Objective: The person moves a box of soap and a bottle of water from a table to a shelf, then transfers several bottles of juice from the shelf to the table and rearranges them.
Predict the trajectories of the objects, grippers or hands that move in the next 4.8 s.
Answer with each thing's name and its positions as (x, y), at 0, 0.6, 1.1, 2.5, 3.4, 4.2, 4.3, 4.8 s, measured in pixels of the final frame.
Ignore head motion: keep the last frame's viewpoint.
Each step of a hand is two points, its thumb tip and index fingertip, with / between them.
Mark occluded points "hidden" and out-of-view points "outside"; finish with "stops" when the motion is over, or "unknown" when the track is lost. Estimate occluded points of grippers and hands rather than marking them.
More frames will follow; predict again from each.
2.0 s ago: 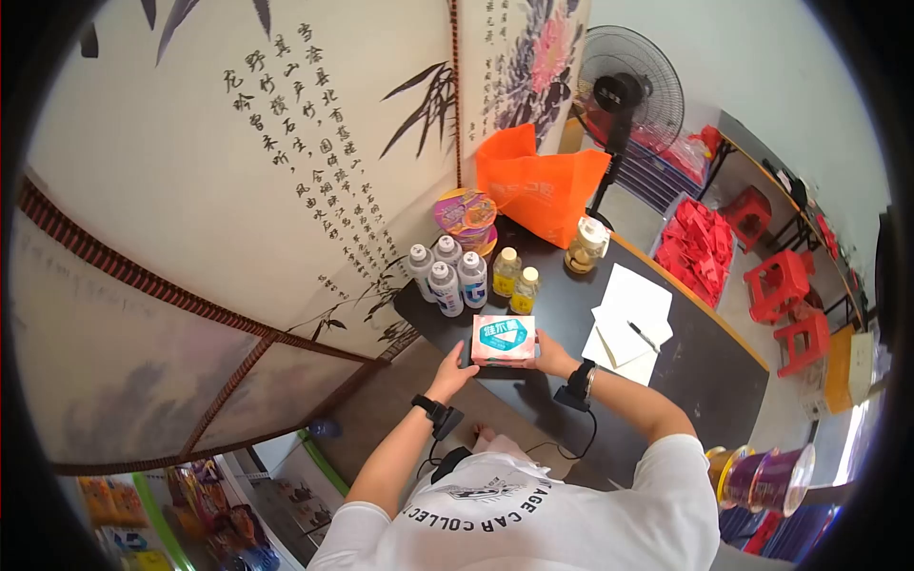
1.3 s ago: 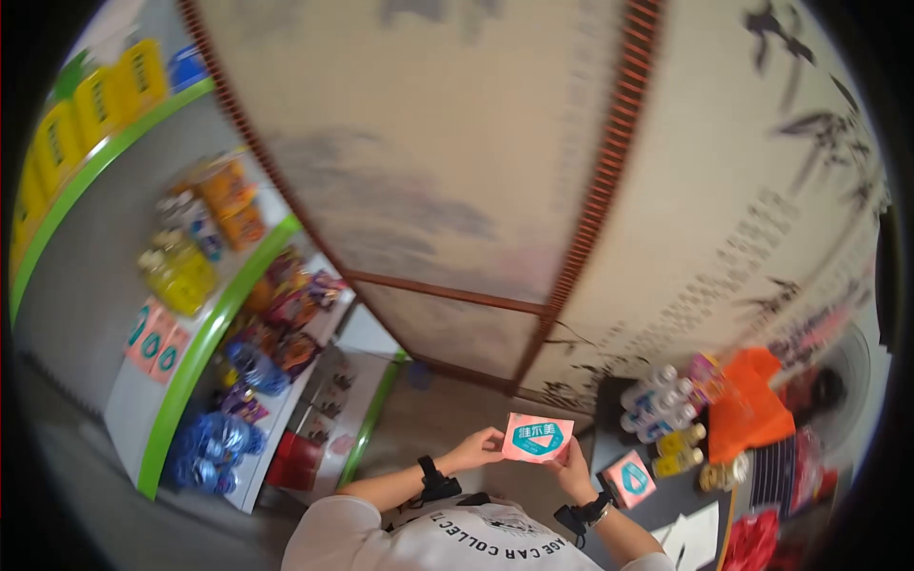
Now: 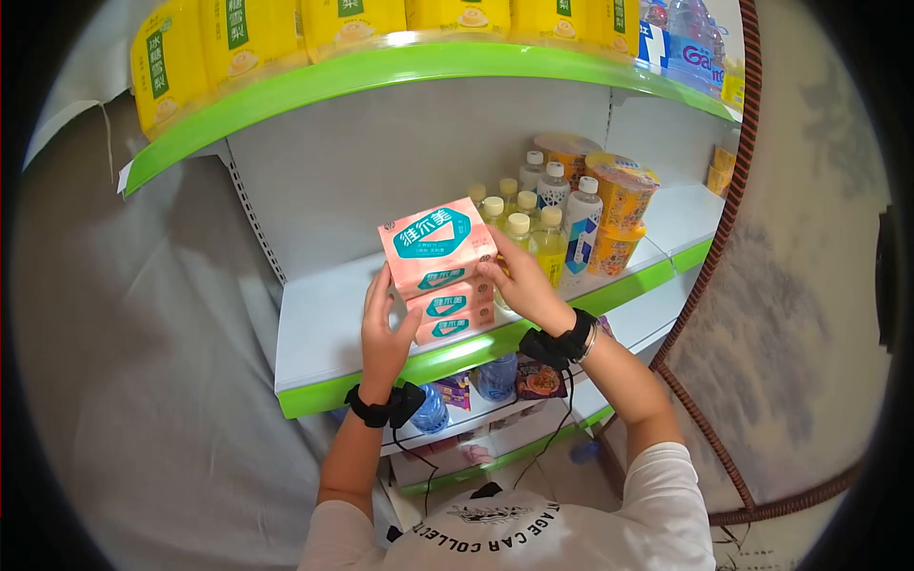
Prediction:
pink tissue pack: outside outside outside outside outside outside outside (560, 446)
left hand: (415, 308)/(387, 267) (424, 316)/(395, 274) (453, 418)/(460, 411) outside outside outside outside/(637, 561) (504, 476)/(511, 445)
right hand: (482, 266)/(486, 224) (484, 276)/(482, 241) (519, 397)/(518, 373) outside outside outside outside (566, 496)/(598, 459)

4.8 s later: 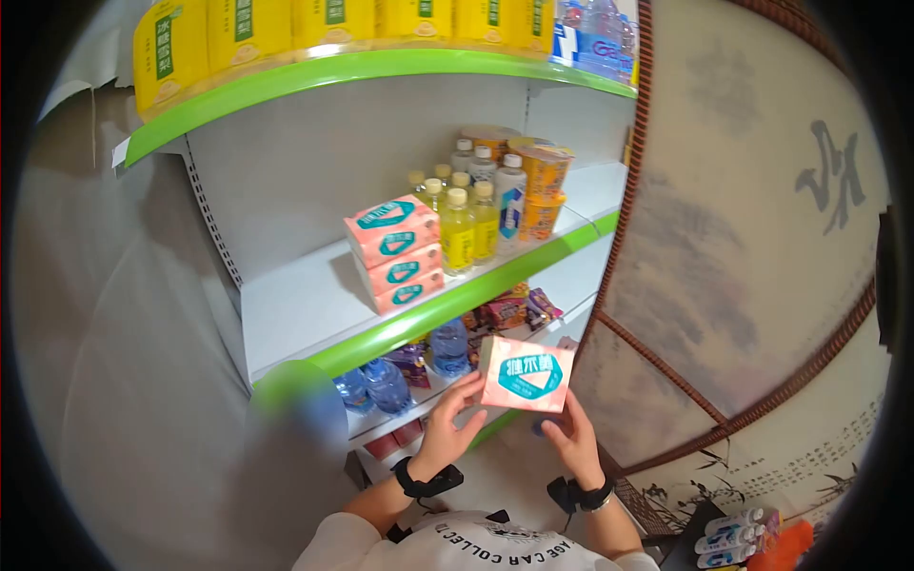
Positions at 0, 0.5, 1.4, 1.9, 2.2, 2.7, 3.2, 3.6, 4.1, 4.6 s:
pink tissue pack: (527, 375) (412, 243) (384, 204) stops
left hand: (484, 414)/(483, 382) (381, 318)/(360, 271) (369, 280)/(346, 246) (425, 406)/(428, 399) (467, 444)/(472, 438) (526, 491)/(535, 484) (583, 562)/(594, 557) outside outside outside
right hand: (544, 427)/(563, 389) (456, 291)/(473, 241) (446, 247)/(455, 212) (474, 398)/(472, 388) (501, 442)/(506, 431) (555, 496)/(564, 487) outside/(610, 568) outside outside outside

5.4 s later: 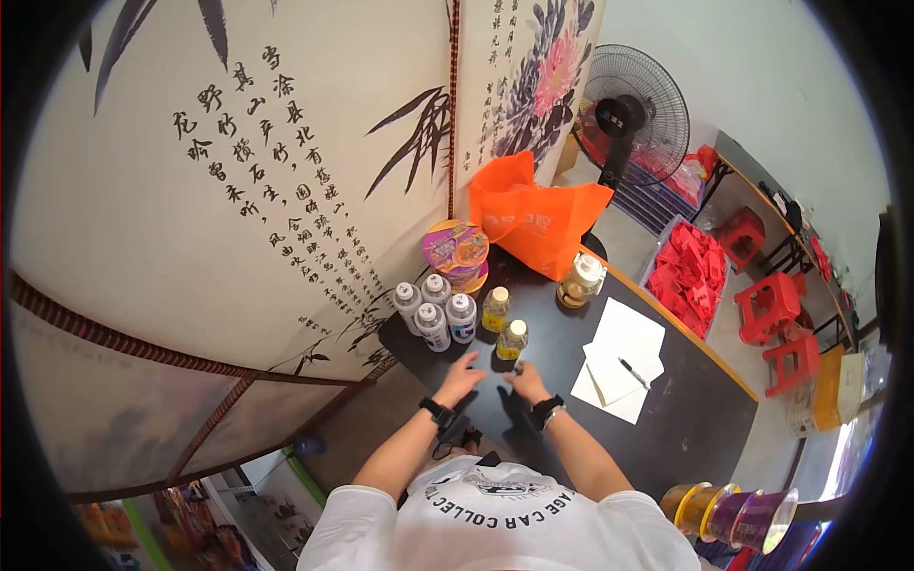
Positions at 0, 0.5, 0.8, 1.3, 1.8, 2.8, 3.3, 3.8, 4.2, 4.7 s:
white and blue water bottle: (433, 327) (433, 329) (447, 362) (448, 454) (386, 527) hidden hidden hidden hidden hidden
left hand: (484, 376)/(476, 352) (434, 358)/(422, 326) (445, 393)/(432, 353) (453, 474)/(430, 444) (409, 541)/(379, 520) unknown
right hand: (503, 377)/(516, 362) (436, 365)/(448, 331) (444, 378)/(449, 347) (453, 467)/(446, 442) (403, 530)/(388, 510) unknown

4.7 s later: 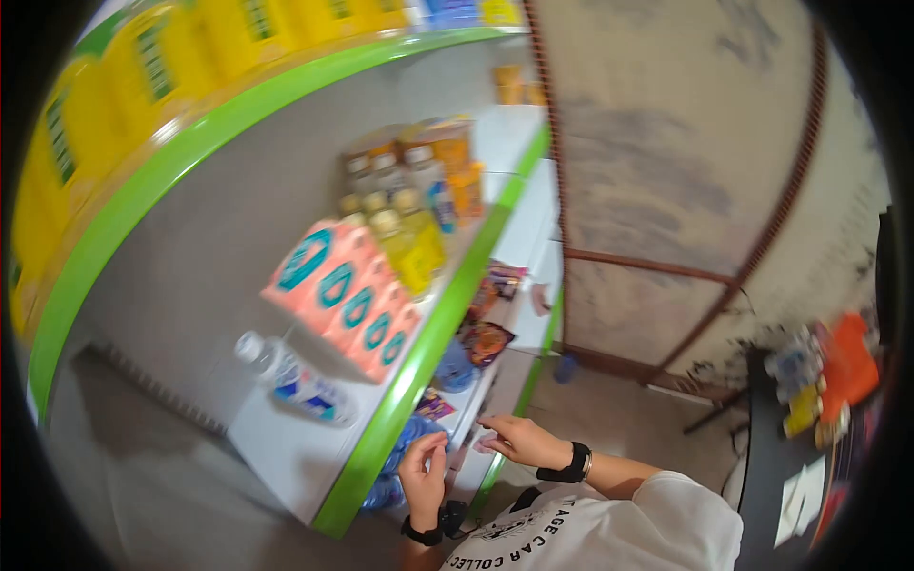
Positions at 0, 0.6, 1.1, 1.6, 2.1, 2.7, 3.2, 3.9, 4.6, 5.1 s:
white and blue water bottle: (784, 351) (784, 351) (784, 351) (784, 351) (784, 351) (778, 361) (766, 380) (689, 397) (374, 428) (301, 409)
left hand: (442, 449)/(443, 437) (642, 434)/(645, 423) (740, 424)/(744, 416) (762, 380)/(764, 374) (771, 357)/(782, 345) (760, 372)/(770, 357) (754, 388)/(768, 371) (677, 430)/(673, 394) (422, 466)/(369, 435) (343, 432)/(300, 413)
right hand: (489, 446)/(481, 420) (657, 445)/(663, 424) (746, 437)/(751, 425) (771, 391)/(774, 389) (778, 361)/(787, 362) (774, 370)/(782, 362) (753, 393)/(763, 379) (685, 425)/(681, 407) (426, 472)/(391, 423) (356, 442)/(330, 394)

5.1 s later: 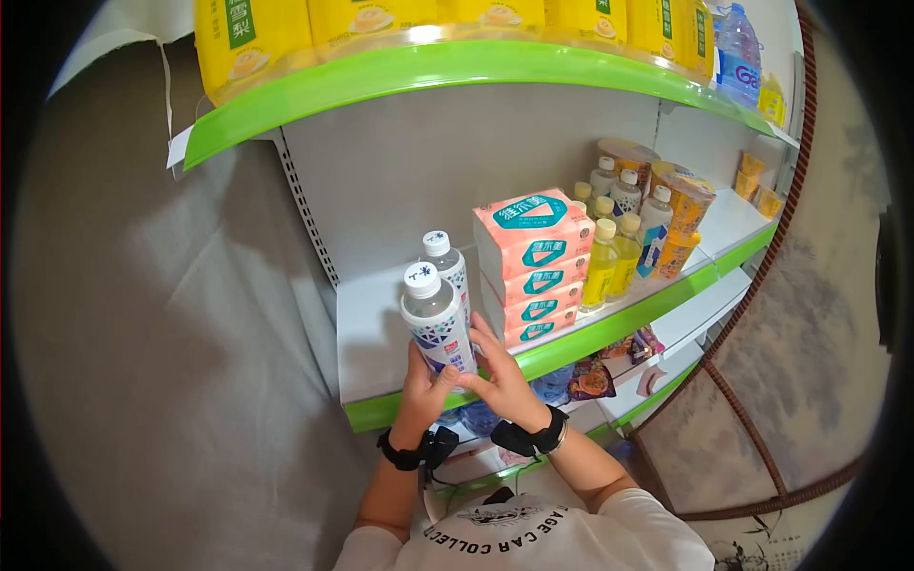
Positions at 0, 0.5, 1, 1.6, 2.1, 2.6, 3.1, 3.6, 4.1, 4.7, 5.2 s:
white and blue water bottle: (437, 323) (437, 295) (441, 296) (444, 295) (444, 292) (443, 301) stops
left hand: (456, 365)/(431, 324) (456, 327)/(432, 297) (463, 334)/(429, 299) (460, 336)/(429, 301) (459, 337)/(429, 301) (493, 424)/(501, 412) (615, 506)/(621, 501) outside outside unknown
right hand: (455, 380)/(467, 328) (450, 343)/(457, 301) (456, 347)/(464, 305) (459, 348)/(472, 306) (455, 344)/(467, 302) (521, 446)/(529, 420) (633, 532)/(647, 520) outside outside unknown

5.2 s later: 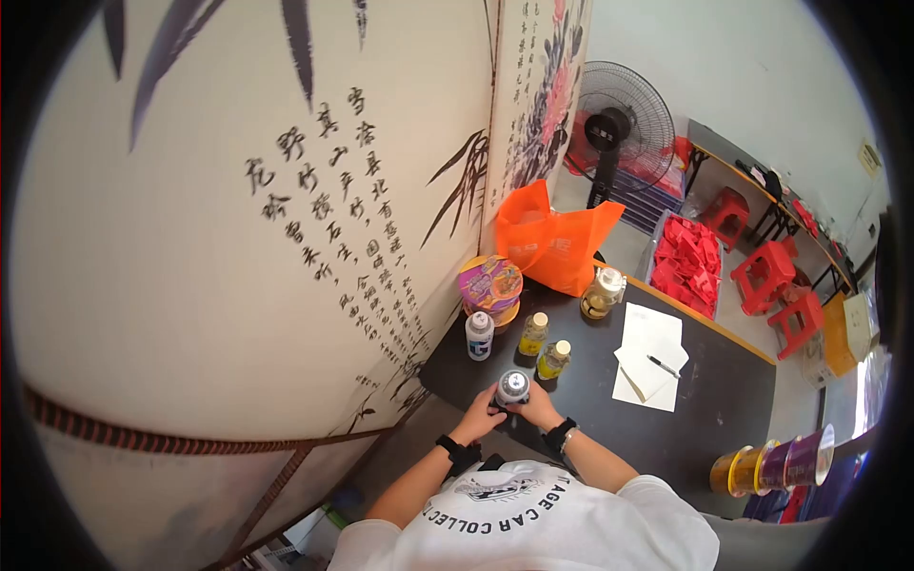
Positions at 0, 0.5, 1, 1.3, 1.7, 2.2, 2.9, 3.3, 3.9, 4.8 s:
white and blue water bottle: (511, 390) (500, 463) (420, 561) outside hidden hidden hidden hidden hidden hidden
left hand: (505, 416)/(497, 381) (505, 484)/(483, 458) outside/(422, 563) outside unknown
right hand: (509, 407)/(513, 380) (505, 478)/(498, 456) (444, 567)/(425, 551) outside unknown

